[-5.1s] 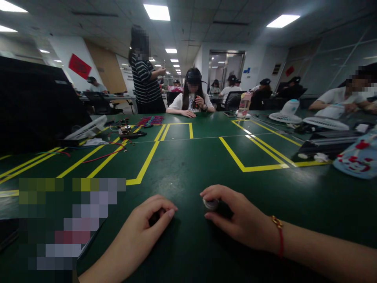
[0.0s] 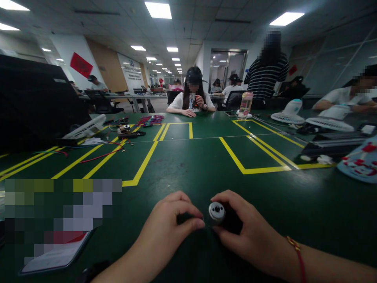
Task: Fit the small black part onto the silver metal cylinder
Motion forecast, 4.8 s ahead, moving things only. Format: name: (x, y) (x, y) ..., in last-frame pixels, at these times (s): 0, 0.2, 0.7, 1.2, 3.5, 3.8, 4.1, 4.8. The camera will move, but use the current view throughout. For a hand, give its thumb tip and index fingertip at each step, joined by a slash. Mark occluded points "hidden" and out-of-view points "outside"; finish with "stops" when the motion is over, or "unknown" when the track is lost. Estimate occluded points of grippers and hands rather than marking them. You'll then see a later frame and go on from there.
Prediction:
silver metal cylinder: (216, 214) (216, 214) (304, 183) (333, 186) (333, 186) (268, 199) (233, 206) (212, 218)
left hand: (201, 219)/(204, 220) (205, 226)/(208, 224) (157, 203)/(166, 202) (151, 200)/(162, 203) (157, 203)/(165, 213) (157, 205)/(165, 216) (158, 205)/(165, 215) (211, 212)/(218, 214)
right hand: (222, 228)/(213, 205) (220, 229)/(211, 205) (297, 185)/(302, 175) (286, 203)/(288, 176) unknown

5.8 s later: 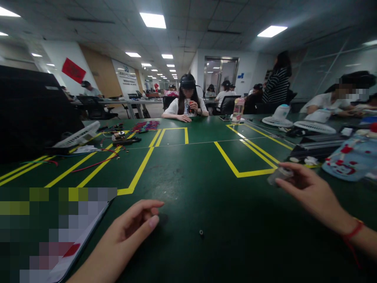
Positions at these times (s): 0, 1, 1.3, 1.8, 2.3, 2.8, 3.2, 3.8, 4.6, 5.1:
silver metal cylinder: (280, 178) (320, 182) (320, 182) (320, 182) (320, 182) (321, 183) (240, 205) (204, 218) (229, 203) (319, 181)
left hand: (159, 213)/(164, 206) (154, 214)/(160, 211) (156, 214)/(161, 212) (157, 215)/(161, 212) (155, 217)/(159, 212) (158, 217)/(161, 213) (159, 217)/(163, 215) (204, 215)/(209, 213) (189, 223)/(193, 214) (160, 214)/(164, 217)
right hand: (278, 182)/(280, 166) (250, 190)/(248, 186) (328, 171)/(332, 173) unknown

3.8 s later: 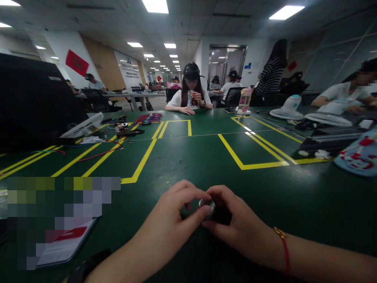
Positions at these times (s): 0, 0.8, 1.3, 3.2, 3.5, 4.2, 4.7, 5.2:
silver metal cylinder: (207, 208) (233, 194) (331, 174) (327, 173) (245, 192) (208, 205) (212, 207) (329, 172)
left hand: (207, 205)/(212, 203) (191, 212)/(195, 204) (162, 203)/(166, 206) (167, 210)/(169, 220) (168, 209)/(170, 218) (206, 197)/(212, 199) (202, 216)/(204, 216) (161, 200)/(164, 203)
right hand: (208, 226)/(203, 199) (236, 203)/(232, 179) (316, 172)/(332, 158) (327, 170)/(336, 167) (253, 198)/(247, 178) (211, 221)/(208, 188) (214, 220)/(207, 198) (322, 173)/(331, 167)

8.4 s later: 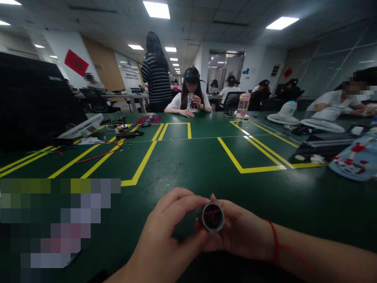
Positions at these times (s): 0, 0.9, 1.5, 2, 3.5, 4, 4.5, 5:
silver metal cylinder: (212, 217) (205, 212) (213, 209) (321, 181) (322, 182) (322, 182) (310, 178) (208, 207)
small black ring part: hidden (203, 207) (203, 217) (200, 219) hidden hidden hidden (207, 203)
left hand: (201, 223)/(212, 208) (197, 221)/(207, 201) (200, 219)/(203, 218) (165, 208)/(171, 209) (166, 213)/(171, 216) (166, 214)/(172, 218) (168, 213)/(173, 218) (169, 212)/(174, 211)
right hand: (212, 196)/(198, 216) (209, 226)/(205, 201) (212, 221)/(207, 200) (310, 178)/(320, 172) unknown

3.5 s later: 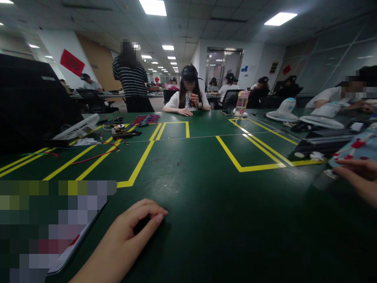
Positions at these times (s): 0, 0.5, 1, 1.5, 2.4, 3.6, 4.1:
silver metal cylinder: (325, 179) (325, 179) (312, 176) (204, 209) (215, 207) hidden (318, 180)
small black ring part: hidden hidden hidden (205, 203) (201, 215) hidden hidden
left hand: (164, 215)/(169, 217) (163, 215)/(169, 219) (165, 214)/(171, 219) (166, 213)/(171, 212) (198, 215)/(203, 208) (165, 211)/(172, 211) (164, 212)/(170, 211)

